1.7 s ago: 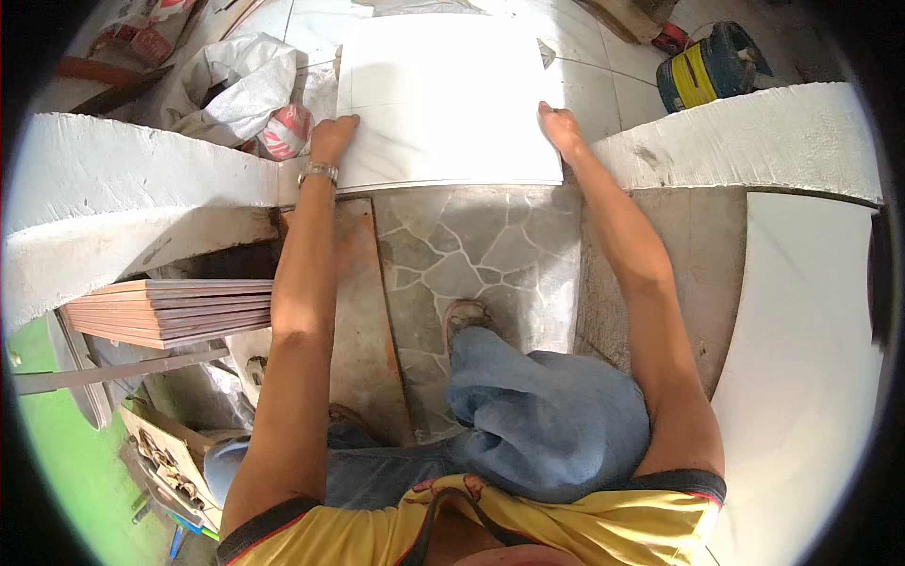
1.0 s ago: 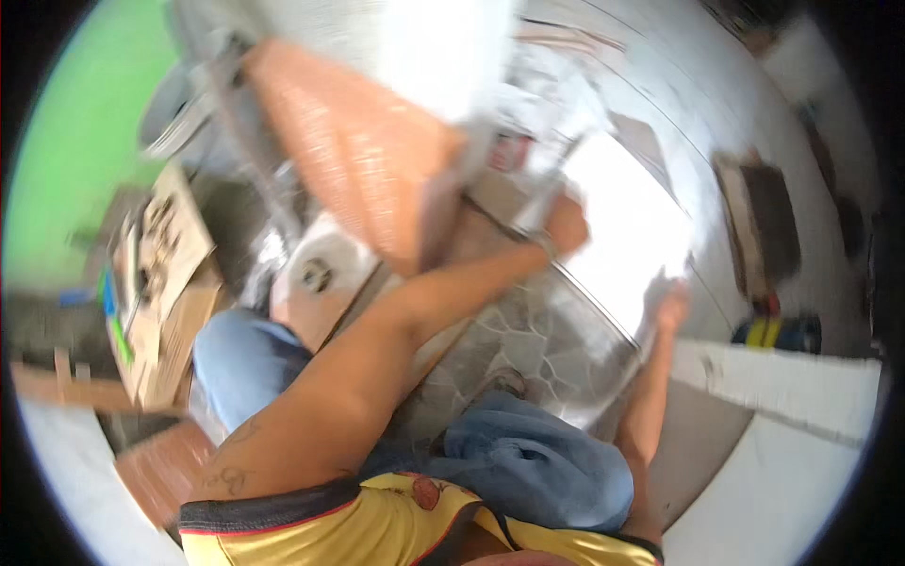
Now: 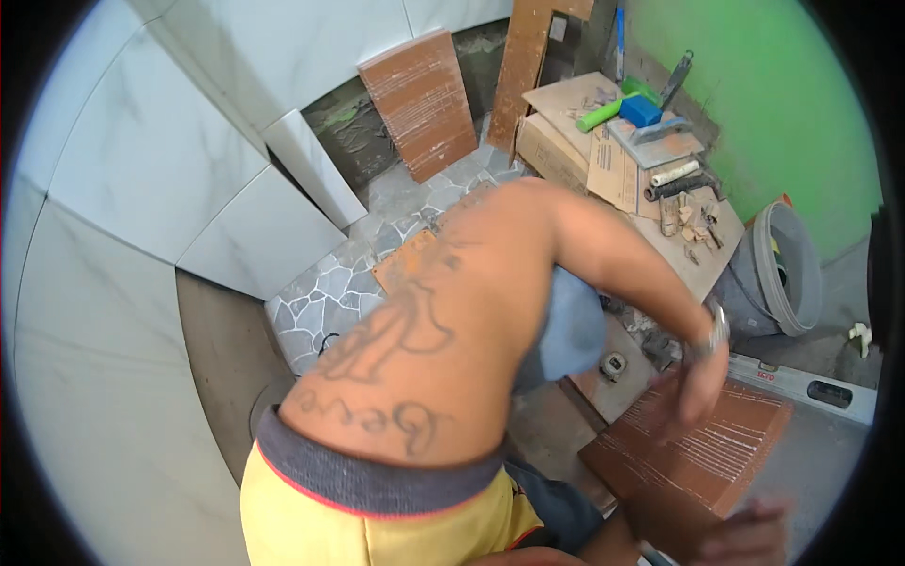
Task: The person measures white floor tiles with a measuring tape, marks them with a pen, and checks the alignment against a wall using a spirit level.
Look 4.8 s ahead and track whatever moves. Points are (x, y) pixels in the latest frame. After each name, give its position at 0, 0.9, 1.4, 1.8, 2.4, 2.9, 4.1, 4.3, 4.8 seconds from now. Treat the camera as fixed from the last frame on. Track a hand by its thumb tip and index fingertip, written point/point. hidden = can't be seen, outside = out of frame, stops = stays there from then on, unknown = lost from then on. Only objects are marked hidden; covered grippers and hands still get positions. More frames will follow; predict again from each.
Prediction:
notched brown wooden plank: (523, 64) (523, 64) (547, 6) (562, 2) (555, 11) outside hidden hidden (795, 117)
light blue pen: hidden (566, 258) (468, 197) (474, 187) (508, 208) (577, 200) hidden hidden (710, 260)
left hand: (671, 441)/(656, 443) (478, 268)/(484, 284) (549, 7)/outside outside outside outside unknown

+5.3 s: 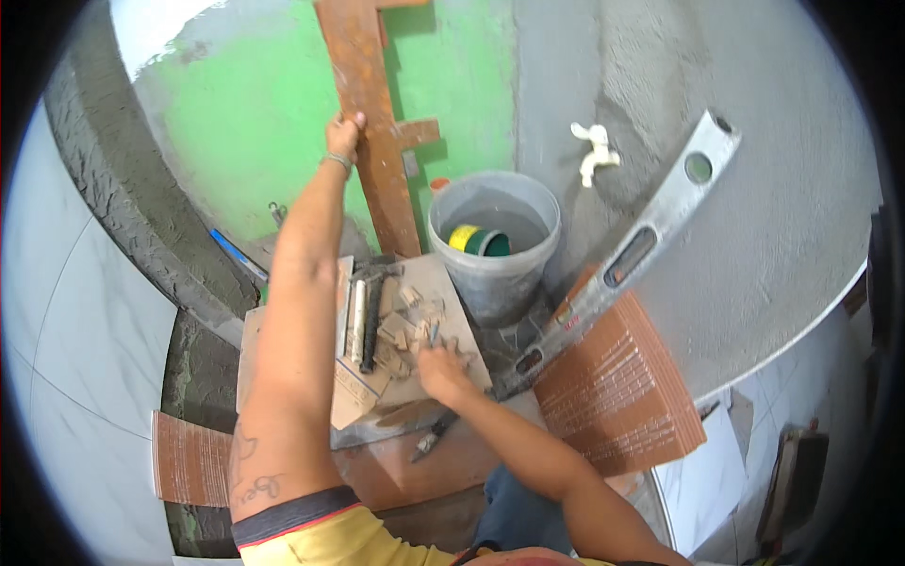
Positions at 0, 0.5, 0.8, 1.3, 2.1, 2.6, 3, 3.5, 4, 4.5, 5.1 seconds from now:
notched brown wooden plank: (373, 125) (341, 142) (328, 148) stops
light blue pen: (433, 334) (425, 333) (399, 362) (325, 442) (320, 474) (317, 491) (326, 462) (393, 388) (386, 489) (425, 452) (423, 469)
left hand: (363, 114)/(360, 107) (337, 152)/(314, 149) (265, 256)/(271, 245) (206, 500)/(194, 513) (187, 464)/(181, 480) (184, 472)/(178, 480) (181, 479)/(171, 482) (228, 538)/(236, 530) outside outside/(185, 565) (208, 559)/(198, 545)
right hand: (423, 362)/(425, 343) (413, 372)/(422, 345) (427, 362)/(434, 337) (310, 439)/(308, 433) (292, 475)/(301, 465) (293, 476)/(284, 468) (306, 455)/(308, 450) (380, 395)/(375, 387) (380, 501)/(387, 493) (415, 460)/(424, 454) (414, 481)/(423, 473)

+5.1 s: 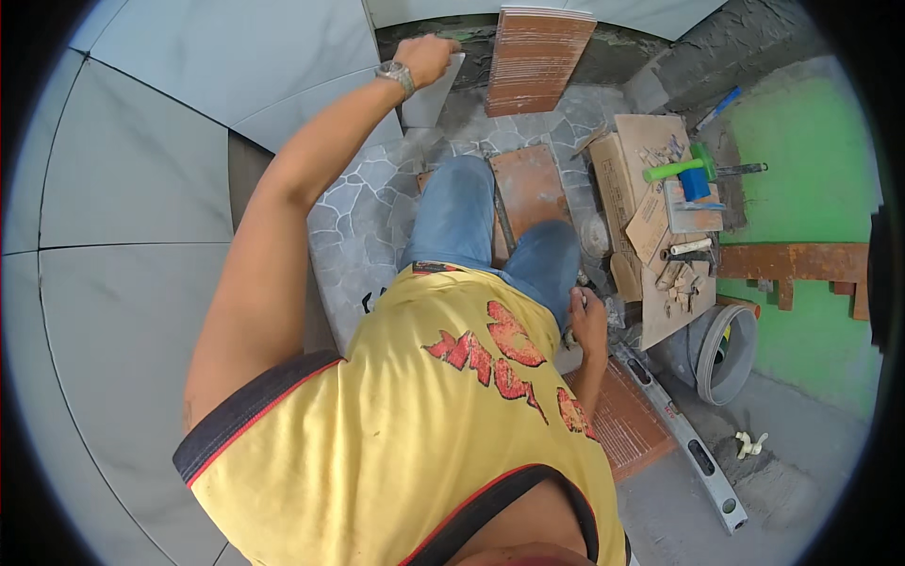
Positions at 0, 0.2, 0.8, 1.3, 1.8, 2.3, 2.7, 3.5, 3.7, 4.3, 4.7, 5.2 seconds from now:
stack of brown-backed tiles: (537, 59) (537, 59) (537, 59) (537, 59) (537, 59) (537, 59) (537, 59) (537, 59) (545, 65) (543, 59) (542, 69) (554, 68)
narrow white cut tile: (430, 92) (445, 107) (308, 144) (303, 140) (309, 147) (311, 144) (312, 140) (290, 122) stops
light blue pen: (583, 299) (581, 296) (559, 274) (562, 273) (538, 262) (549, 267) (559, 268) (555, 252) (555, 253) (556, 250) (551, 260) (567, 216)
left hand: (442, 62)/(455, 50) (435, 75)/(453, 55) (284, 108)/(286, 97) (276, 113)/(282, 99) (268, 126)/(278, 102) (267, 128)/(271, 103) (285, 120)/(284, 101) (537, 43)/(540, 23) (536, 42)/(545, 8) (535, 52)/(539, 10) (540, 61)/(541, 16) (548, 43)/(556, 23)
right hand: (575, 292)/(574, 295) (573, 288)/(573, 293) (551, 268)/(553, 269) (553, 267)/(556, 269) (533, 259)/(536, 262) (540, 264)/(541, 266) (549, 264)/(549, 268) (548, 252)/(538, 255) (549, 252)/(537, 253) (546, 249)/(536, 249) (540, 257)/(533, 257) (568, 209)/(559, 211)

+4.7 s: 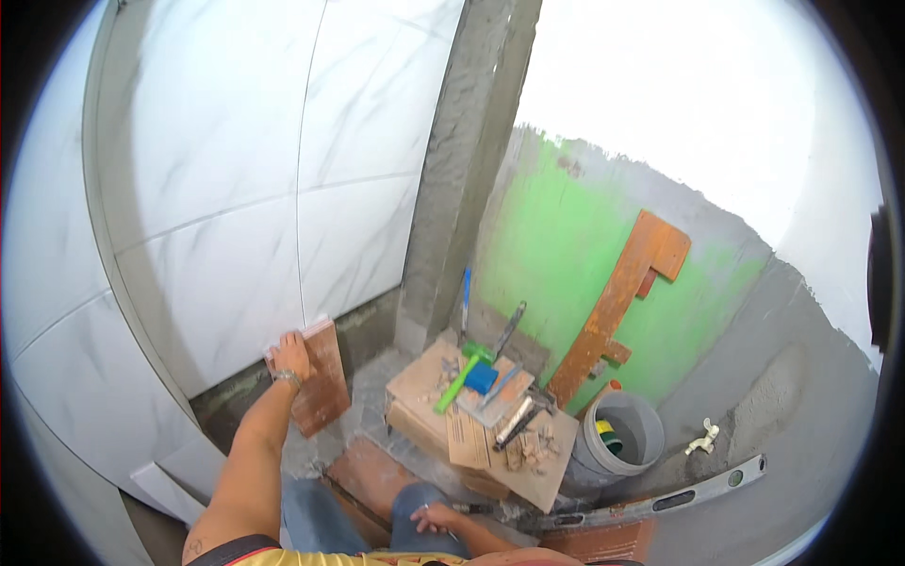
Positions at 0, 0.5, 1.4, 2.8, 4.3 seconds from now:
stack of brown-backed tiles: (318, 376) (326, 371) (350, 366) (222, 511) (209, 505)
light blue pen: (424, 511) (397, 478) hidden hidden hidden
left hand: (312, 372)/(295, 333) (309, 354)/(307, 334) (314, 375)/(315, 369) (195, 530)/(181, 514) (154, 474)/(151, 490)
right hand: (413, 514)/(410, 518) (393, 473)/(391, 478) (362, 353)/(356, 342) (234, 489)/(226, 476) (213, 482)/(201, 463)

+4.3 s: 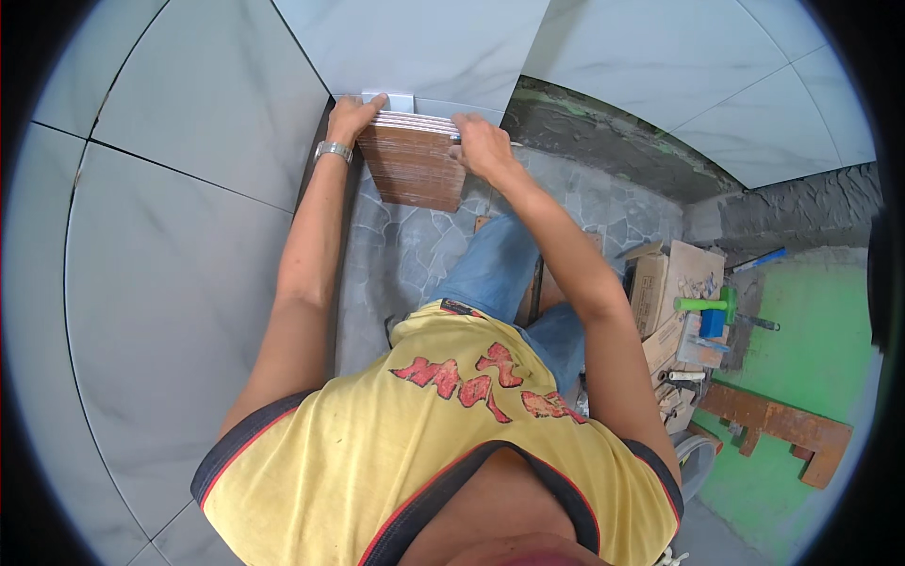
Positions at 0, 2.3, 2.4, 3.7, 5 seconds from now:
stack of brown-backed tiles: (414, 160) (419, 155) (420, 158) (414, 157) (412, 140)
narrow white cut tile: (396, 102) (413, 92) (414, 94) hidden (398, 182)
left hand: (386, 101)/(364, 111) (386, 85)/(388, 77) (384, 85)/(386, 77) unknown
right hand: (454, 151)/(459, 127) (459, 140)/(463, 119) (458, 145)/(463, 124) (456, 140)/(458, 119) (461, 132)/(459, 108)

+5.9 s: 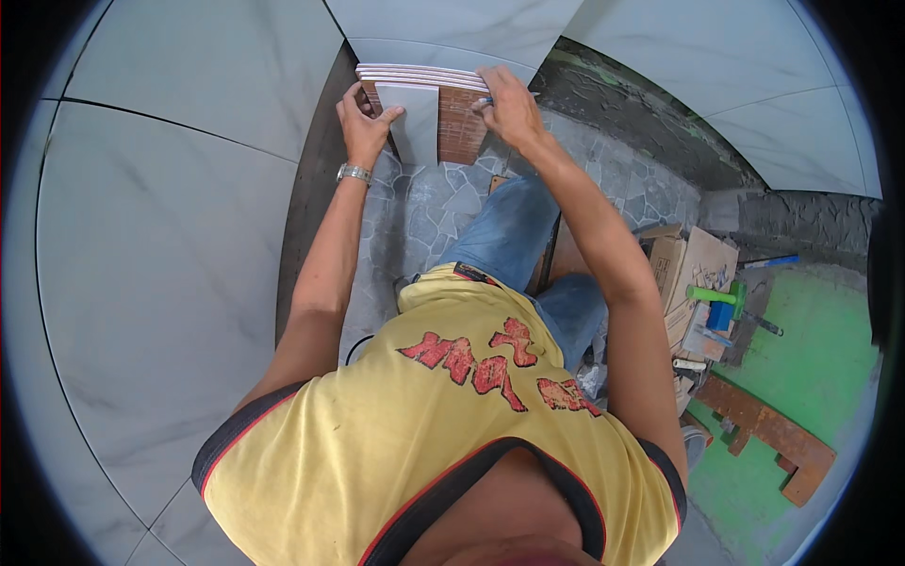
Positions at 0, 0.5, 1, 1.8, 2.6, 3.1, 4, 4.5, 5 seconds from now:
stack of brown-backed tiles: (450, 110) (457, 109) (449, 105) (449, 98) (452, 94) (454, 95) (463, 93) stops
narrow white cut tile: (413, 122) (414, 119) (410, 114) (411, 106) (413, 101) (414, 96) (411, 100) (589, 196) (589, 196)
light blue pen: (506, 99) (513, 102) (500, 92) (487, 90) (498, 89) (488, 114) (526, 147) (637, 259) hidden
left hand: (404, 111)/(357, 84) (404, 105)/(379, 72) (396, 100)/(371, 73) (400, 91)/(374, 56) (404, 83)/(368, 52) (410, 88)/(369, 57) (409, 104)/(361, 85) (534, 107)/(603, 28) (742, 414)/(834, 396)
right hand: (484, 102)/(480, 71) (483, 105)/(484, 73) (478, 93)/(476, 65) (489, 87)/(493, 59) (484, 83)/(497, 81) (479, 115)/(486, 112) (509, 143)/(498, 137) unknown

